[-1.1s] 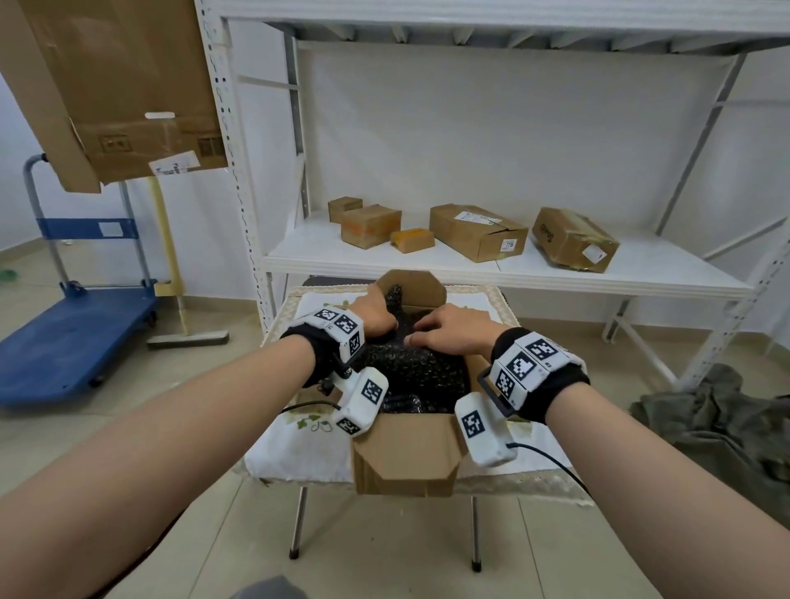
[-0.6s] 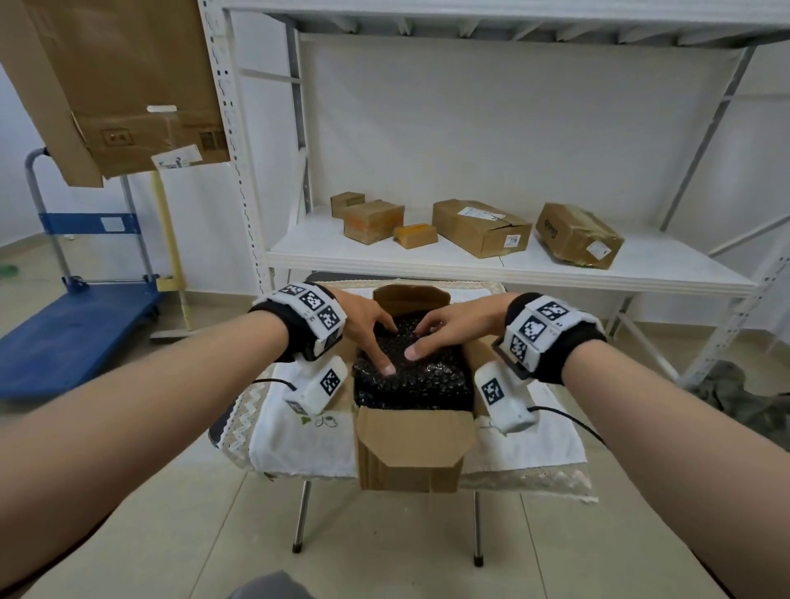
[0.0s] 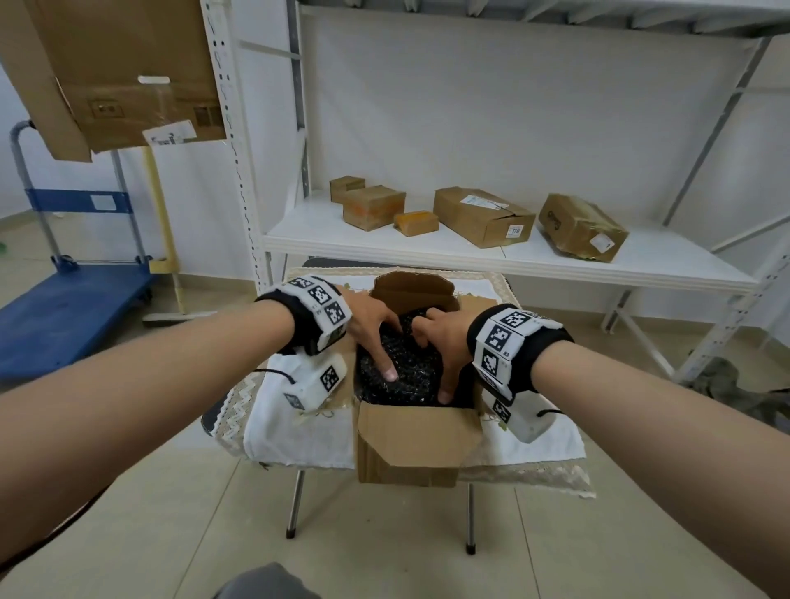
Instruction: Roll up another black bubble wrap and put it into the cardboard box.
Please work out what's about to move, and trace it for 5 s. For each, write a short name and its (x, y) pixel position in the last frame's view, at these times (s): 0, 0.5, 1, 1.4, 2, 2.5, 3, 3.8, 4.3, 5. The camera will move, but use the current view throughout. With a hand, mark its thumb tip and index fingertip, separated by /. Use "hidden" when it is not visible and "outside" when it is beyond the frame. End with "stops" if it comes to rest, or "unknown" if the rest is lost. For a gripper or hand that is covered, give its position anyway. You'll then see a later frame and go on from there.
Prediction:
left hand: (399, 382)/(399, 336) (385, 403)/(399, 337) (385, 410)/(392, 343) (369, 393)/(395, 336) (369, 401)/(415, 323) (373, 399)/(405, 333) (407, 358)/(407, 258) (400, 318)/(397, 310) (430, 297)/(406, 307) (390, 378)/(398, 308)
right hand: (442, 404)/(425, 343) (433, 394)/(432, 361) (433, 412)/(421, 361) (434, 408)/(410, 350) (430, 386)/(427, 333) (431, 399)/(427, 333) (435, 398)/(425, 337) (422, 450)/(392, 387) (419, 378)/(421, 358) (502, 288)/(506, 269)

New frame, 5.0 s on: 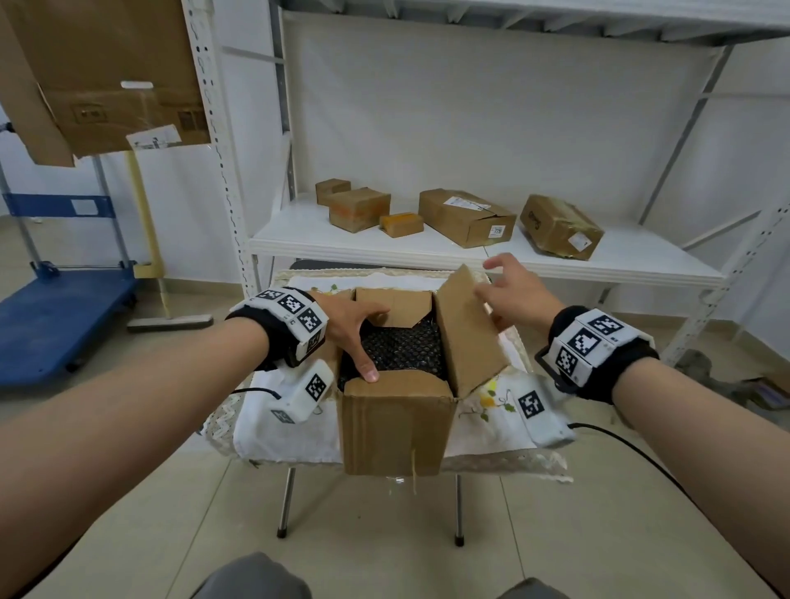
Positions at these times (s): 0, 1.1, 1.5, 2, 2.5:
brown cardboard box with flaps: (400, 384) (401, 385) (398, 385) (397, 382) (407, 367)
left hand: (375, 373)/(382, 307) (385, 304)/(380, 275) (381, 351)/(387, 306) (383, 334)/(363, 348) (396, 331)/(374, 342)
right hand: (480, 286)/(484, 267) (418, 355)/(416, 323) (406, 359)/(406, 320) (417, 339)/(447, 314) (423, 332)/(447, 308)

